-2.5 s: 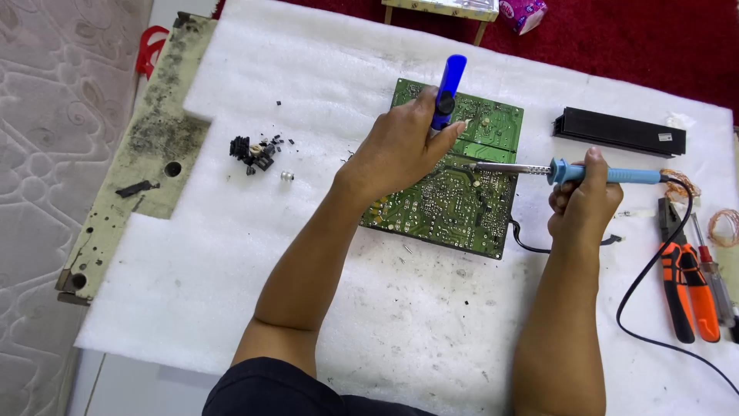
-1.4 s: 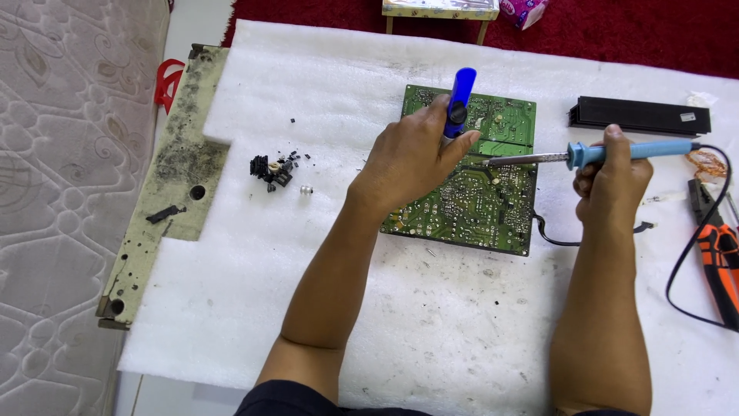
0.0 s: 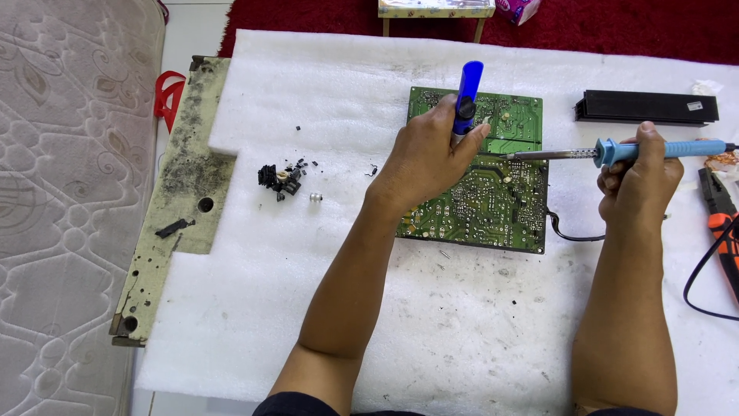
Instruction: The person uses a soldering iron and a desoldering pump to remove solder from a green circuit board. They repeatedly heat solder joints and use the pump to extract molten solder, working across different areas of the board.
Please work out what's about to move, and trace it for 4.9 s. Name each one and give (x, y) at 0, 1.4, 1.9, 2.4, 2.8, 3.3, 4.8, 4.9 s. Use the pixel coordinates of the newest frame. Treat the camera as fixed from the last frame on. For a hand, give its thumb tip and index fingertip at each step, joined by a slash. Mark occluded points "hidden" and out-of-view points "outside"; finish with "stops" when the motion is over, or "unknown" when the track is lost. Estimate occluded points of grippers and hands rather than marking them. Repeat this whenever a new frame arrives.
left hand: (486, 128)/(467, 129) (492, 122)/(474, 125) (494, 122)/(476, 125) (494, 120)/(477, 125) (488, 115)/(473, 113) (487, 113)/(473, 112) (493, 120)/(477, 113) (494, 121)/(478, 119)
right hand: (646, 125)/(628, 151) (633, 126)/(616, 151) (639, 127)/(620, 152) (649, 124)/(629, 151) (638, 131)/(617, 156) (633, 141)/(613, 162) (647, 128)/(627, 153) (636, 128)/(617, 152)

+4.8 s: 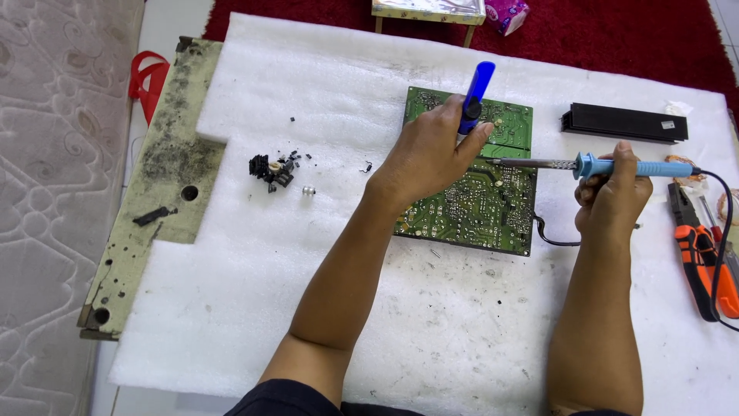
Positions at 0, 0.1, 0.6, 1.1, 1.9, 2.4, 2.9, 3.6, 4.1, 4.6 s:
blue desoldering pump: (472, 110) (473, 108) (471, 109) (469, 109) (457, 101) stops
soldering iron with light blue handle: (591, 166) (583, 166) (585, 167) (576, 168) (581, 167) (585, 168) (591, 168) (576, 166) (580, 168) (572, 168)
left hand: (490, 125)/(473, 118) (491, 127)/(474, 124) (489, 126)/(474, 127) (488, 129)/(471, 132) (480, 115)/(461, 122) stops
right hand: (624, 143)/(605, 165) (615, 143)/(596, 164) (617, 143)/(599, 166) (605, 144)/(586, 164) (614, 143)/(597, 164) (618, 143)/(601, 164) (623, 144)/(607, 165) (609, 142)/(592, 163) (613, 143)/(594, 165) (605, 143)/(590, 166)

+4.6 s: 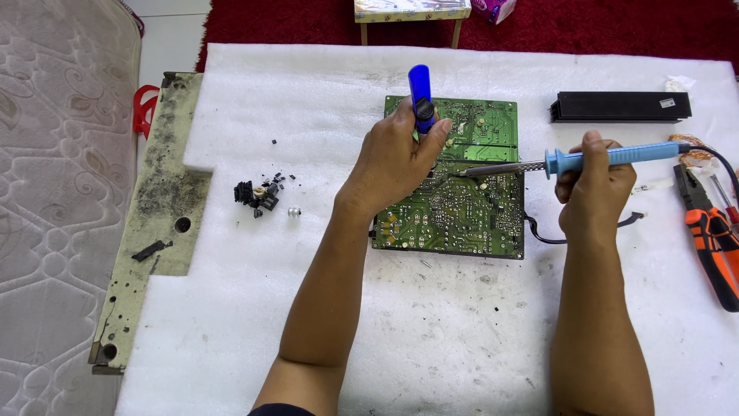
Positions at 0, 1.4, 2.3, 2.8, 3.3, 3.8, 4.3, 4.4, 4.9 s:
soldering iron with light blue handle: (561, 162) (581, 160) (586, 158) (580, 160) (575, 158) (574, 158) (570, 160) (564, 160) (574, 161)
right hand: (592, 133)/(579, 158) (613, 133)/(597, 156) (620, 132)/(599, 158) (612, 132)/(595, 157) (609, 132)/(589, 155) (605, 131)/(586, 155) (601, 133)/(580, 157) (594, 134)/(576, 156) (607, 133)/(590, 158)

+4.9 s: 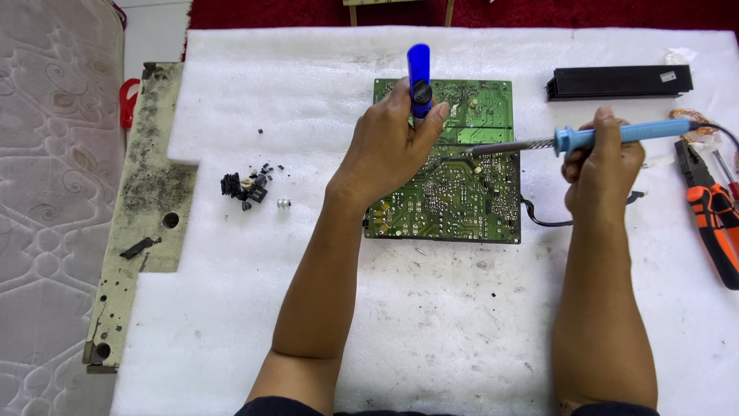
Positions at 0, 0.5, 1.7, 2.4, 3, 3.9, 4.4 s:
right hand: (605, 108)/(587, 135) (611, 107)/(592, 134) (600, 108)/(580, 132) (600, 108)/(584, 133) (596, 110)/(580, 133) (589, 109)/(573, 133) (598, 109)/(582, 133)

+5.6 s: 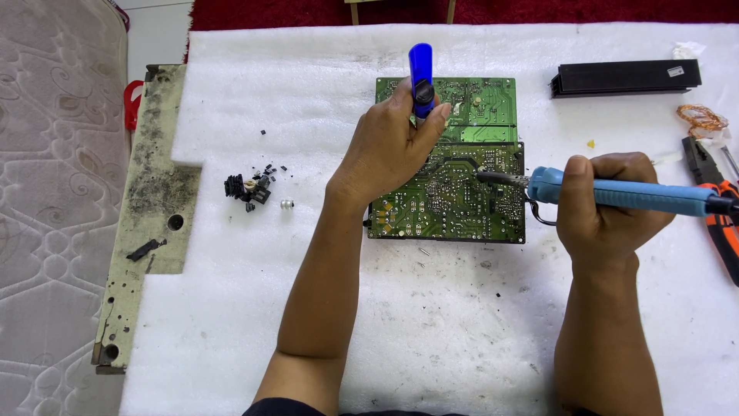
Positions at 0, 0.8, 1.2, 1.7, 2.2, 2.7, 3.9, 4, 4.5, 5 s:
soldering iron with light blue handle: (560, 187) (545, 179) (553, 176) (549, 174) (552, 173) (553, 170) (561, 165) stops
left hand: (444, 110)/(433, 113) (448, 114)/(436, 115) (447, 115)/(435, 115) (447, 115)/(435, 116) (446, 114)/(436, 113) (446, 113)/(435, 113) (449, 120)/(436, 122) stops
right hand: (580, 157)/(591, 176) (570, 149)/(577, 170) (580, 144)/(585, 169) (575, 142)/(581, 165) (576, 142)/(582, 167) (580, 135)/(583, 164) (588, 130)/(587, 153) (588, 131)/(588, 152) (589, 130)/(587, 153) (583, 132)/(583, 158)

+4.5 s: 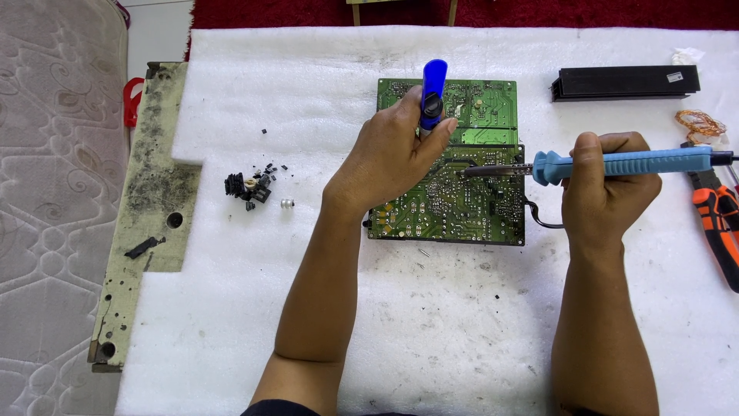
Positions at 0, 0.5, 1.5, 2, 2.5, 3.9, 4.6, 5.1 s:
blue desoldering pump: (431, 106) (429, 105) (424, 102) (412, 95) stops
soldering iron with light blue handle: (560, 168) (557, 169) (556, 163) (557, 159) (558, 159) (590, 149) (575, 149) (574, 150)
left hand: (452, 125)/(438, 123) (451, 124)/(437, 125) (446, 121)/(433, 125) (434, 114)/(428, 116) stops
right hand: (588, 133)/(586, 156) (582, 136)/(583, 162) (570, 133)/(582, 153) (573, 132)/(583, 150) (572, 130)/(585, 148) (614, 114)/(616, 147) (596, 113)/(594, 144) (593, 111)/(601, 145)

